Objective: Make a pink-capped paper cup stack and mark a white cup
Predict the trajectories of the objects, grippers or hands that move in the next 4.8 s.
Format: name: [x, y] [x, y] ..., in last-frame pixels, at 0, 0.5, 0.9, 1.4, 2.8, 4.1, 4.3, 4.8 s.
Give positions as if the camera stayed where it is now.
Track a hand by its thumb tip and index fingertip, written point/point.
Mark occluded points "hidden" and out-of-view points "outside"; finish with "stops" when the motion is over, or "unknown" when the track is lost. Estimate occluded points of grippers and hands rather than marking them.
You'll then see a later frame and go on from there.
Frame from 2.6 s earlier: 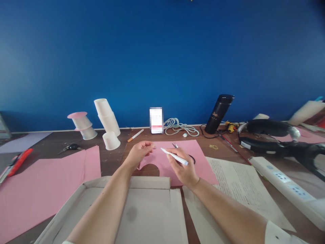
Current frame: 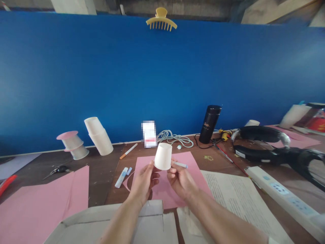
white marker with pale blue end: [179, 165] [176, 162] [175, 169] [176, 173] [179, 167] [174, 170] stops
white paper cup: [163, 156] [156, 153] [155, 157] [158, 157] [159, 160] [157, 158] stops
left hand: [154, 162]/[157, 165] [154, 164]/[154, 163] [155, 164]/[158, 165] [160, 168]/[160, 166] [157, 164]/[162, 160] [158, 165]/[161, 163] stops
right hand: [170, 162]/[172, 160] [171, 158]/[170, 156] [169, 169]/[166, 160] [169, 170]/[165, 162] [171, 165]/[169, 158] [167, 169]/[163, 164] stops

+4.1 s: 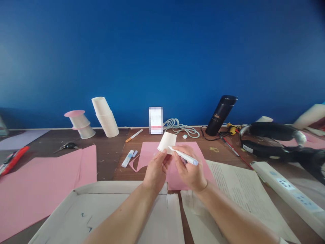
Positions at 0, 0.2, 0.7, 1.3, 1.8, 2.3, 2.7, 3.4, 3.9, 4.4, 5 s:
white marker with pale blue end: [184, 156] [183, 156] [183, 156] [182, 156] [181, 157] [180, 159] [179, 159] [191, 144] [190, 146] [190, 154] [184, 157]
white paper cup: [167, 142] [166, 143] [166, 143] [166, 143] [165, 143] [165, 143] [164, 143] [172, 146] [174, 149] [166, 146] [165, 146]
left hand: [167, 150]/[169, 148] [166, 150]/[169, 149] [166, 151]/[169, 148] [165, 149]/[169, 147] [164, 149]/[167, 148] [165, 149]/[166, 149] [164, 150]/[165, 150] [168, 152]/[168, 151] [179, 158]/[178, 154] [171, 154]/[170, 151] [171, 154]/[172, 153]
right hand: [176, 154]/[172, 149] [176, 154]/[172, 148] [175, 154]/[172, 149] [175, 155]/[171, 150] [174, 156]/[170, 151] [173, 157]/[170, 152] [172, 158]/[169, 153] [187, 144]/[187, 137] [182, 143]/[184, 139] [183, 151]/[179, 141] [175, 155]/[171, 150]

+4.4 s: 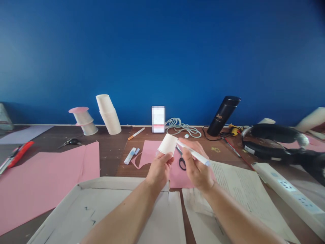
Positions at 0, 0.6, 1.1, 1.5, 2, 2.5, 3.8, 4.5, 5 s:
white marker with pale blue end: [193, 152] [187, 156] stops
right hand: [186, 150]/[182, 139] [178, 153]/[174, 148] stops

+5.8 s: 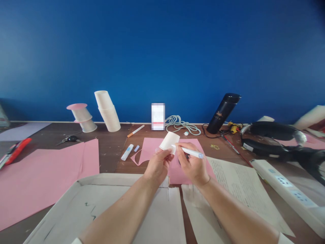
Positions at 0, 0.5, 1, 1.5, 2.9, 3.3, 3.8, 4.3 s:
left hand: [172, 148]/[171, 146] [171, 148]/[169, 147] [170, 149]/[168, 147] [169, 148]/[167, 148] [167, 148]/[165, 148] [167, 148]/[165, 148] [166, 147]/[164, 147] [167, 147]/[167, 145]

